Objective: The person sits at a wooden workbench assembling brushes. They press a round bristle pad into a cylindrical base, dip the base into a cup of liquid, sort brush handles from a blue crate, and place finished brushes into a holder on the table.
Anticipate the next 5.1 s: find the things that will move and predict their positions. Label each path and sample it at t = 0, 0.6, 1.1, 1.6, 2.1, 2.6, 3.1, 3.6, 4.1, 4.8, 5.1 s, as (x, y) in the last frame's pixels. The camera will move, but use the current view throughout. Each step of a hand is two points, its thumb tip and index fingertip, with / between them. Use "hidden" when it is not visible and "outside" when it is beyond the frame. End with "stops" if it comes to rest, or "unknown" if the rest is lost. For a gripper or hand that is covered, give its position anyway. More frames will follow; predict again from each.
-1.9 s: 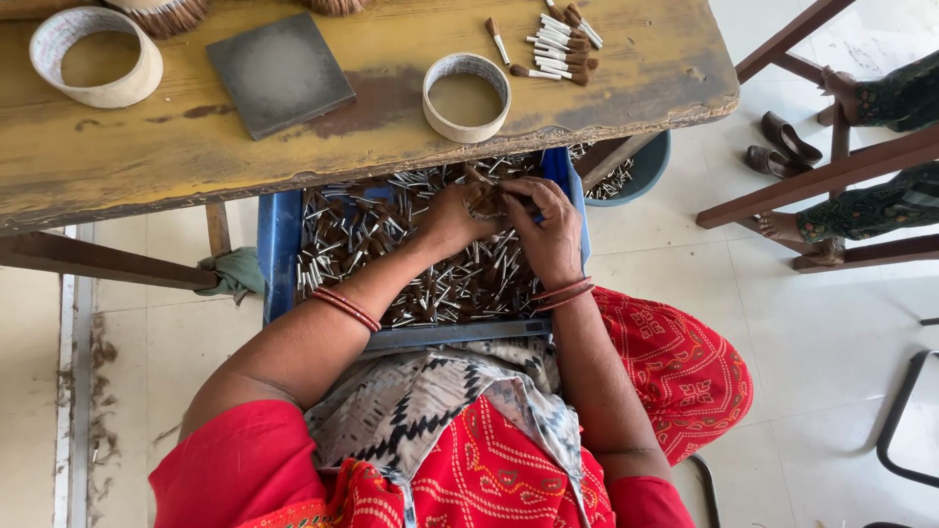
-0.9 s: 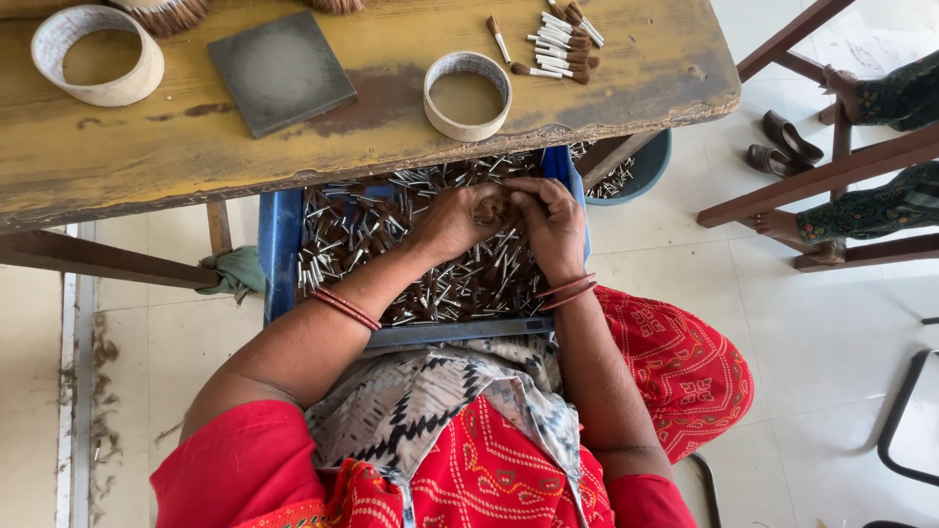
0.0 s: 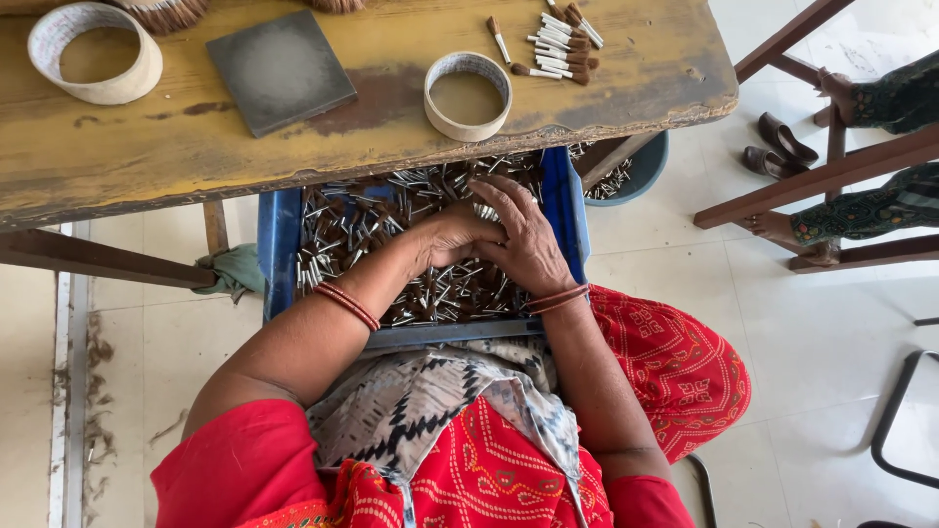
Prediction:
bundle of brown-bristled brush heads with silver ferrules: (487, 207) (506, 216) (482, 63) (463, 56) stops
handful of brown-bristled brush heads with silver ferrules: hidden hidden hidden hidden hidden (475, 221) (472, 211) (463, 187) (464, 197) (474, 191) (467, 174)
left hand: (506, 236)/(514, 210) (517, 251)/(519, 181) (512, 269)/(530, 239) (491, 313)/(509, 304) (474, 197)/(466, 190) (479, 263)/(462, 199) (460, 234)/(458, 211) (486, 190)/(483, 206) (492, 208)/(488, 210) (499, 214)/(490, 205) (490, 189)/(486, 198)
right hand: (471, 249)/(477, 177) (473, 231)/(500, 188) (464, 26)/(476, 30) (413, 69)/outside (511, 223)/(528, 204) (494, 231)/(486, 179) (476, 232)/(488, 204) (482, 229)/(495, 184) (507, 189)/(504, 179) (509, 184)/(503, 172) (480, 198)/(484, 178)

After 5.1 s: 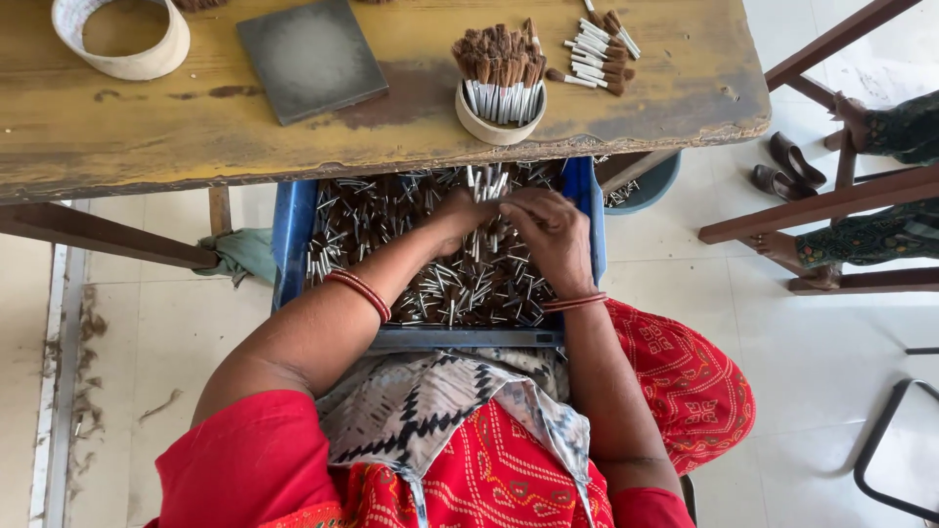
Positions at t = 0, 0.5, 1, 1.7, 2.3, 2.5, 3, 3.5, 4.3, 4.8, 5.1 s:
handful of brown-bristled brush heads with silver ferrules: (489, 189) (498, 208) (499, 213) (499, 203) (497, 201) (484, 206) (492, 202) (505, 203) (490, 209) (502, 203) (497, 193)
left hand: (509, 204)/(503, 212) (514, 203)/(517, 211) (520, 240)/(513, 204) (515, 232)/(521, 194) (520, 210)/(522, 199) (504, 173)/(511, 189) (502, 168)/(512, 192) (521, 215)/(527, 192) (513, 195)/(519, 190) (509, 220)/(514, 183) (515, 221)/(519, 195)
right hand: (502, 217)/(508, 197) (531, 203)/(528, 189) (514, 216)/(513, 196) (487, 238)/(508, 176) (546, 198)/(537, 183) (514, 218)/(491, 193) (515, 217)/(518, 194) (479, 240)/(523, 161) (473, 241)/(493, 177) (508, 208)/(514, 172) (507, 213)/(502, 192)

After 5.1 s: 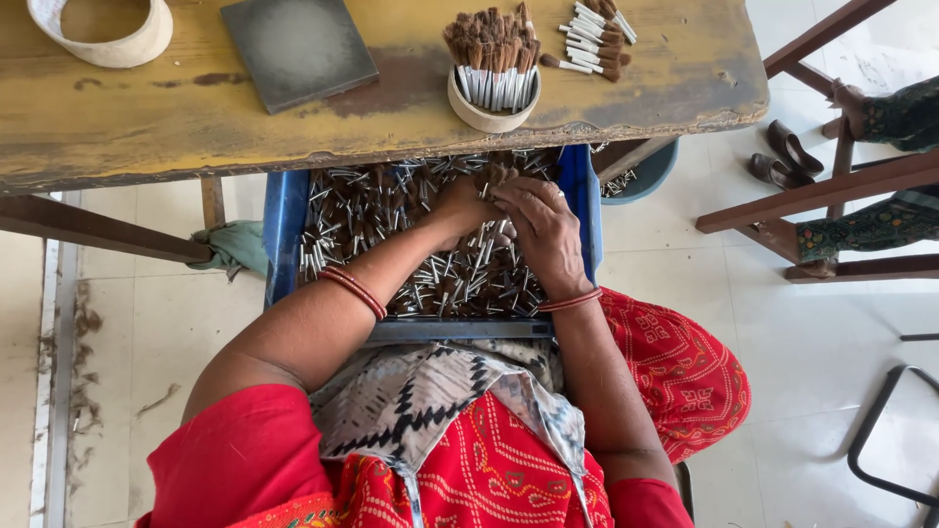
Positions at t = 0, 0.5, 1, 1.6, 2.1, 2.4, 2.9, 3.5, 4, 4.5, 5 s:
handful of brown-bristled brush heads with silver ferrules: (494, 186) (486, 194) (495, 186) (476, 196) (476, 205) (487, 202) (479, 207) (460, 221) (450, 220) (457, 221) (448, 231)
left hand: (513, 214)/(517, 188) (507, 174)/(511, 176) (510, 208)/(504, 185) (496, 185)/(499, 188) (499, 197)/(502, 201) (508, 202)/(508, 203) (499, 204)/(498, 203) (481, 215)/(478, 203) (472, 213)/(471, 200) (477, 217)/(474, 203) (473, 223)/(471, 213)
right hand: (505, 207)/(500, 186) (503, 207)/(504, 188) (497, 214)/(500, 196) (816, 208)/(813, 160) (792, 318)/(808, 311) (682, 357)/(708, 334) (682, 322)/(733, 293) (722, 237)/(734, 202) (665, 337)/(676, 315) (685, 333)/(703, 312) (717, 228)/(758, 220)

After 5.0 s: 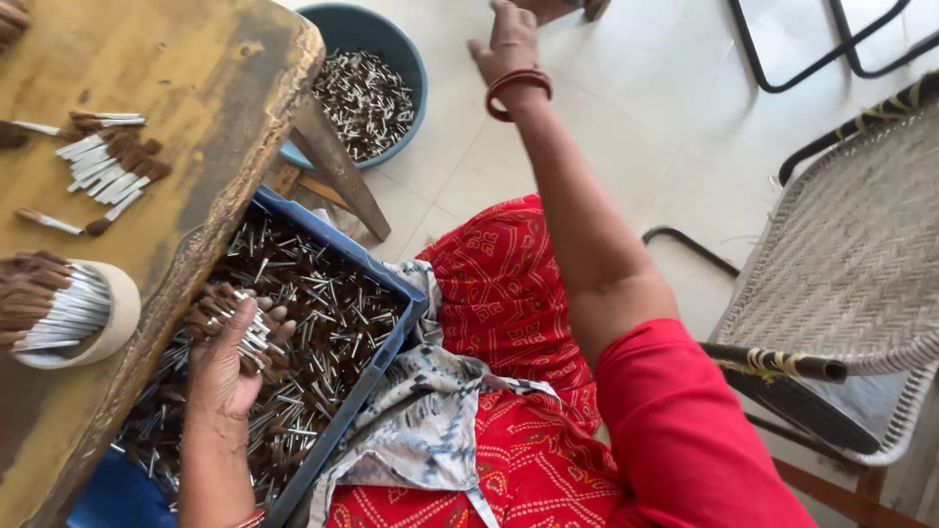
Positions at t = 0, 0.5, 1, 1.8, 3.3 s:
handful of brown-bristled brush heads with silver ferrules: (239, 329) (234, 313) (247, 266) (220, 272) (236, 261)
left hand: (249, 302)/(245, 290) (244, 292)/(243, 280) (287, 268)/(265, 255) (227, 239)/(265, 230) (249, 247)/(250, 227)
right hand: (475, 47)/(497, 2) (354, 109)/(333, 78) (282, 198)/(265, 174) (236, 273)/(212, 274) (235, 253)/(217, 248)

